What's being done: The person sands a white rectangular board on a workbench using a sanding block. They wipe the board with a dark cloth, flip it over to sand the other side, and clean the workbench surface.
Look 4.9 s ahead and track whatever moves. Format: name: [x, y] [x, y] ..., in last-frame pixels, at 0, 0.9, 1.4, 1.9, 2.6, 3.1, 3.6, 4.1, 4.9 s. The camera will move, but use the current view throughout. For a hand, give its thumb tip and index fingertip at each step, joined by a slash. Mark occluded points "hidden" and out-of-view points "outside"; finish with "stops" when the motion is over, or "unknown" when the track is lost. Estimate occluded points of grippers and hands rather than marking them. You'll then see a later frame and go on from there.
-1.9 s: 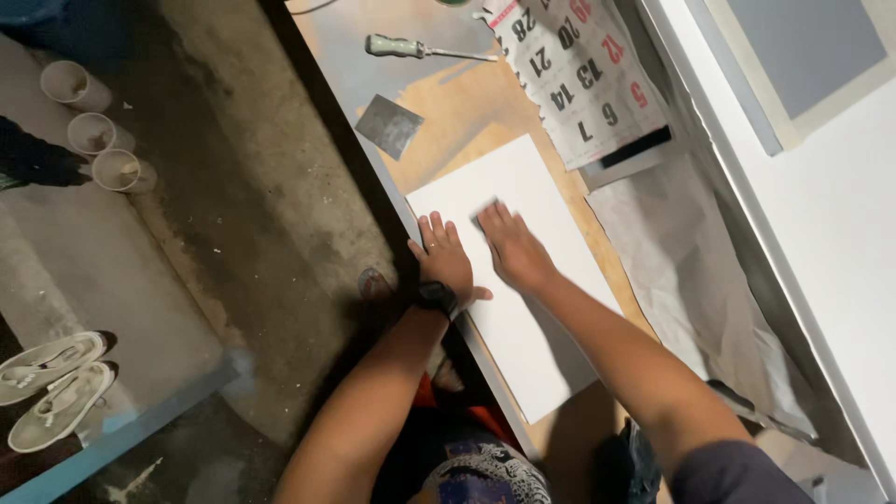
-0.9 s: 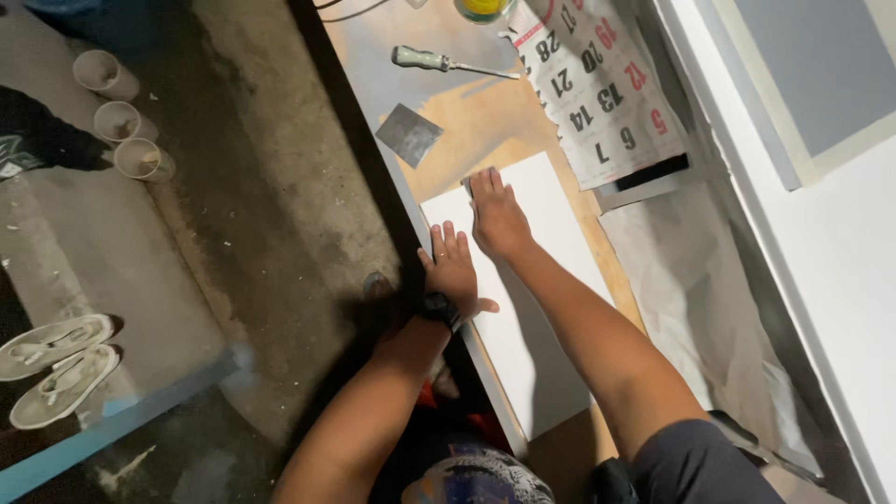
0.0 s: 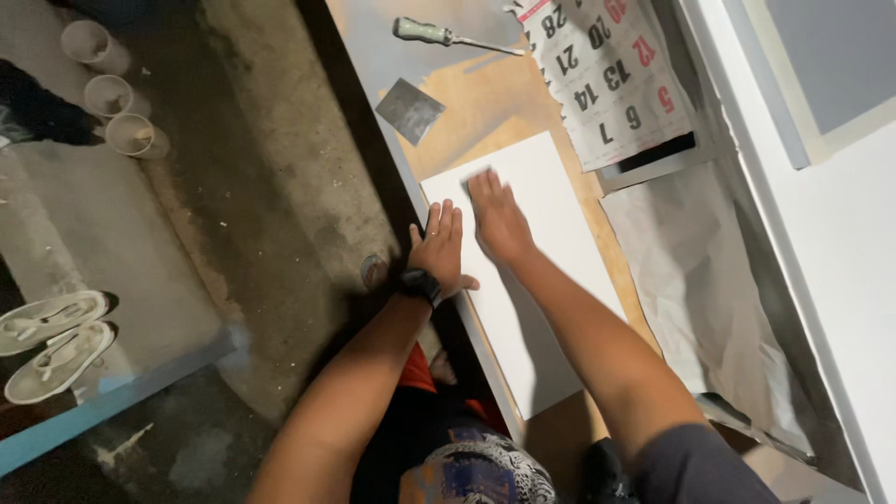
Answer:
gray folded sandpaper: [480, 186] [479, 202] [545, 374] [480, 186] [519, 316] [489, 232] [505, 306] [475, 202] [461, 221]
left hand: [481, 293]/[459, 218] [482, 296]/[448, 217] [481, 294]/[448, 214] [482, 294]/[447, 215] [478, 295]/[445, 216] [481, 297]/[447, 218] [479, 294]/[445, 216] [480, 289]/[448, 218] [450, 212]/[440, 194]
right hand: [482, 214]/[471, 183] [481, 228]/[470, 199] [544, 414]/[536, 374] [477, 210]/[471, 176] [516, 350]/[511, 320] [490, 266]/[482, 236] [508, 341]/[498, 310] [474, 230]/[470, 202] [463, 257]/[452, 218]

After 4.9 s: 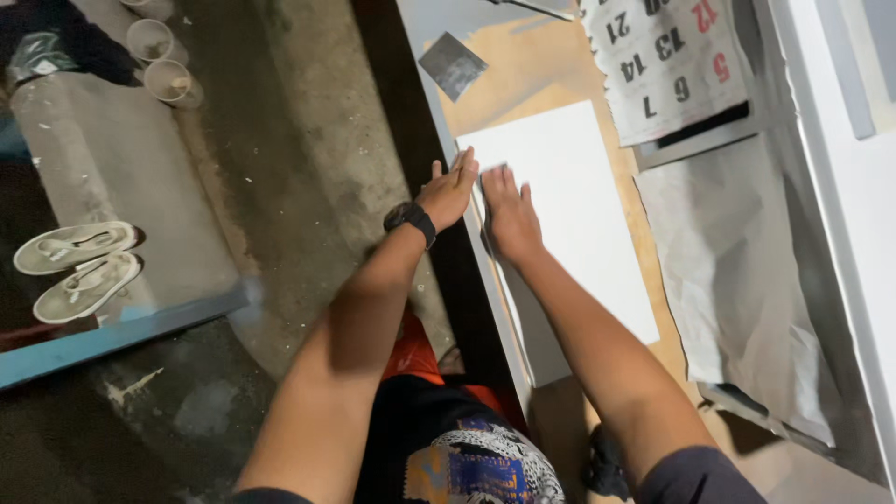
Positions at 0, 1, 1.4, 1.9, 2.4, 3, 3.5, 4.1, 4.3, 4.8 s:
gray folded sandpaper: [493, 178] [469, 162] [510, 287] [495, 215] [511, 292] [473, 169] [531, 321] [502, 212] [519, 298] [535, 369]
left hand: [487, 157]/[476, 145] [395, 307]/[402, 285] [434, 293]/[426, 289] [409, 336]/[400, 323] [448, 345]/[434, 332] [442, 347]/[427, 327] [468, 344]/[449, 319] [475, 293]/[474, 258] [498, 268]/[495, 233] [495, 274]/[491, 239]
right hand: [490, 214]/[484, 174] [477, 202]/[460, 160] [516, 329]/[506, 295] [497, 251]/[488, 213] [514, 331]/[505, 297] [475, 201]/[467, 163] [531, 365]/[527, 329] [492, 236]/[493, 200] [518, 338]/[514, 304] [538, 403]/[530, 367]

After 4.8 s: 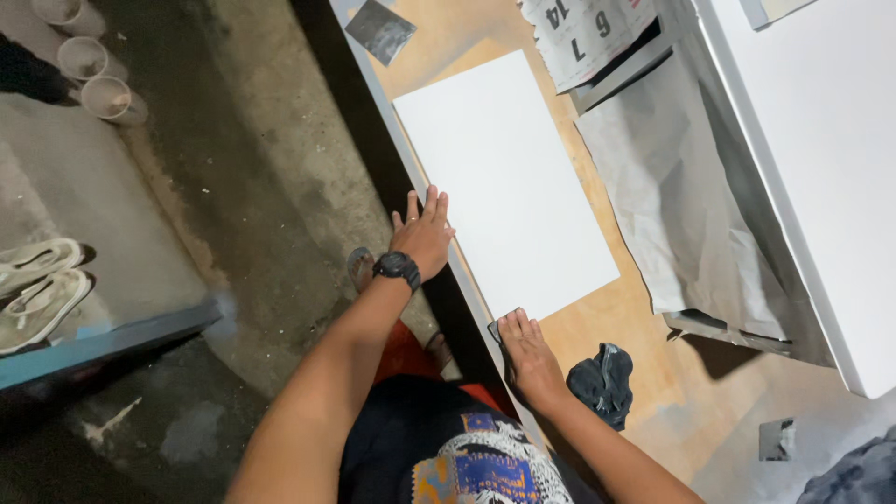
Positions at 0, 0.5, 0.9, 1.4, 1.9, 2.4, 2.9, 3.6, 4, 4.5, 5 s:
gray folded sandpaper: [507, 326] [483, 243] [507, 285] [509, 288] [515, 270] [523, 266] [525, 286] [503, 278] [504, 308] [523, 295] [538, 277]
left hand: [452, 235]/[445, 202] [461, 234]/[446, 199] [473, 243]/[446, 199] [474, 249]/[447, 203] [475, 248]/[447, 202] [474, 248]/[446, 201] [472, 248]/[444, 203] [473, 249]/[447, 204] [474, 247]/[447, 203] [474, 248]/[445, 203] [486, 276]/[446, 205]
right hand: [514, 360]/[501, 325] [485, 278]/[478, 241] [506, 321]/[500, 285] [506, 318]/[501, 285] [509, 295]/[509, 263] [516, 292]/[519, 261] [523, 324]/[521, 286] [502, 315]/[495, 275] [508, 343]/[495, 309] [525, 328]/[516, 295] [537, 310]/[531, 274]

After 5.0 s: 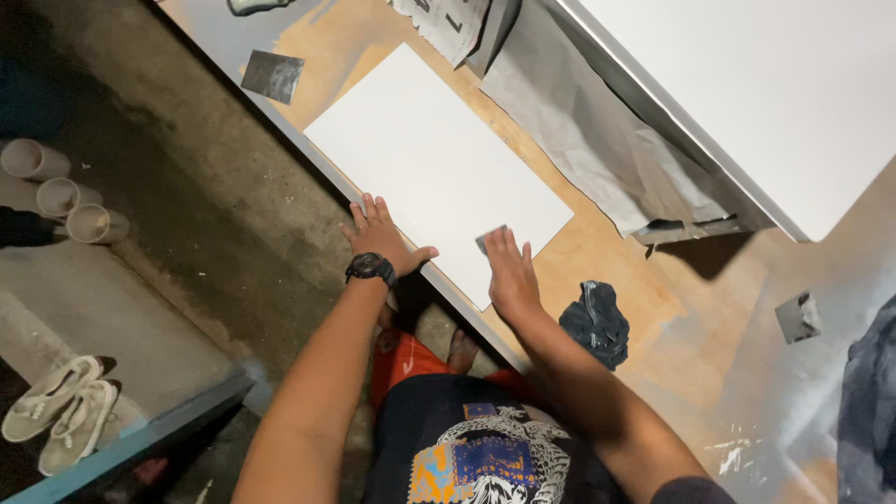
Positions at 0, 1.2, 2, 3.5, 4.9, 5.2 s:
gray folded sandpaper: [494, 242] [530, 223] [512, 255] [471, 314] [274, 220] [337, 188]
small dark cloth: [595, 325] [595, 325] [595, 325] [595, 325] [364, 133] [546, 327]
left hand: [437, 258]/[379, 207] [437, 257]/[379, 205] [439, 256]/[380, 205] [448, 299]/[450, 302] [270, 212]/[268, 207] [333, 175]/[335, 175]
right hand: [504, 272]/[488, 241] [535, 255]/[524, 220] [520, 284]/[503, 254] [542, 303]/[532, 301] [325, 154]/[322, 121] [522, 306]/[547, 295]

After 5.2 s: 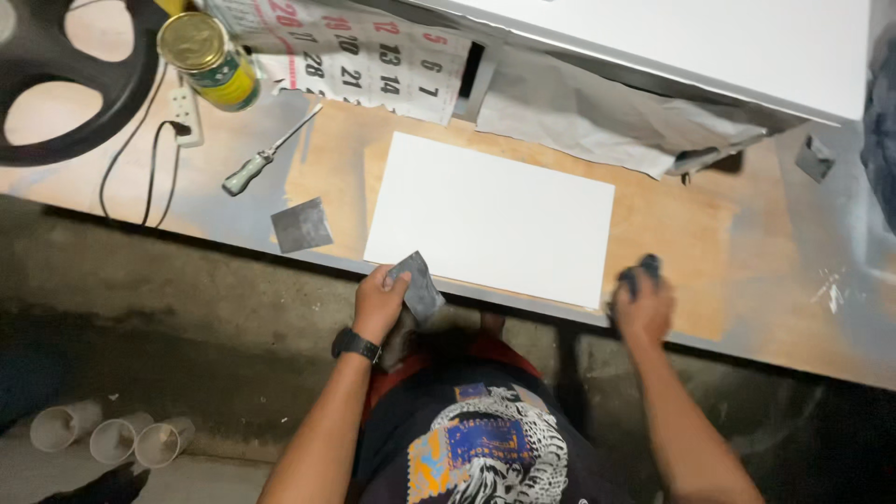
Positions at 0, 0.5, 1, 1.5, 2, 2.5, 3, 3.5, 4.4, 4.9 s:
gray folded sandpaper: [416, 286] [360, 305] [400, 300] [427, 280] [380, 337] [429, 292] [417, 292] [382, 336] [360, 342] [422, 313]
small dark cloth: [637, 287] [370, 220] [515, 201] [535, 219] [389, 170] [589, 192] [487, 203] [445, 176] [372, 233] [583, 267]
left hand: [410, 278]/[404, 275] [353, 309]/[350, 311] [396, 301]/[391, 294] [426, 277]/[422, 275] [387, 333]/[386, 333] [428, 291]/[424, 287] [415, 289]/[410, 285] [382, 336]/[382, 334] [359, 341]/[356, 340] [422, 313]/[419, 307]
right hand: [624, 285]/[638, 265] [367, 251]/[352, 216] [508, 233]/[502, 198] [523, 236]/[533, 211] [375, 199]/[364, 168] [578, 203]/[584, 180] [473, 206]/[483, 181] [432, 201]/[428, 169] [360, 263]/[351, 233] [571, 286]/[579, 256]

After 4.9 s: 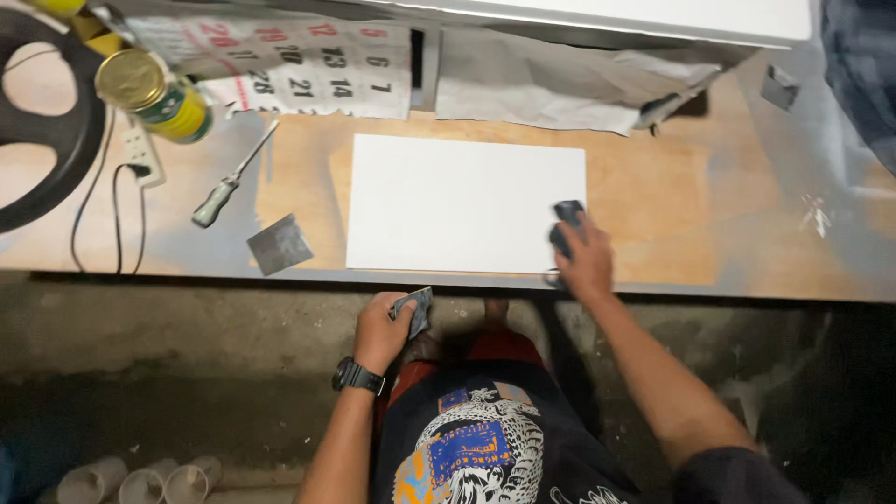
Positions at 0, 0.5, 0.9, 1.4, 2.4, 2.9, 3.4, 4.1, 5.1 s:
white rectangular board: [469, 206] [469, 206] [469, 206] [469, 206] [469, 206] [469, 206] [469, 206] [472, 207] [433, 235]
gray folded sandpaper: [414, 309] [406, 311] [403, 337] [367, 311] [599, 238] [608, 245] [623, 241] [370, 277] [339, 385]
small dark cloth: [567, 235] [489, 259] [482, 250] [505, 237] [601, 238] [745, 190] [721, 176] stops
left hand: [414, 309]/[410, 304] [404, 311]/[401, 305] [383, 318]/[386, 309] [356, 267]/[359, 271] [624, 188]/[634, 189] [630, 208]/[623, 228] [640, 222]/[634, 218] [377, 222]/[353, 227] [295, 340]/[289, 344]
right hand: [558, 256]/[559, 225] [477, 272]/[485, 244] [488, 219]/[491, 217] [510, 210]/[515, 207] [646, 227]/[653, 224] [814, 157]/[824, 153] [662, 213]/[654, 208] [565, 215]/[590, 204] [560, 184]/[558, 191]

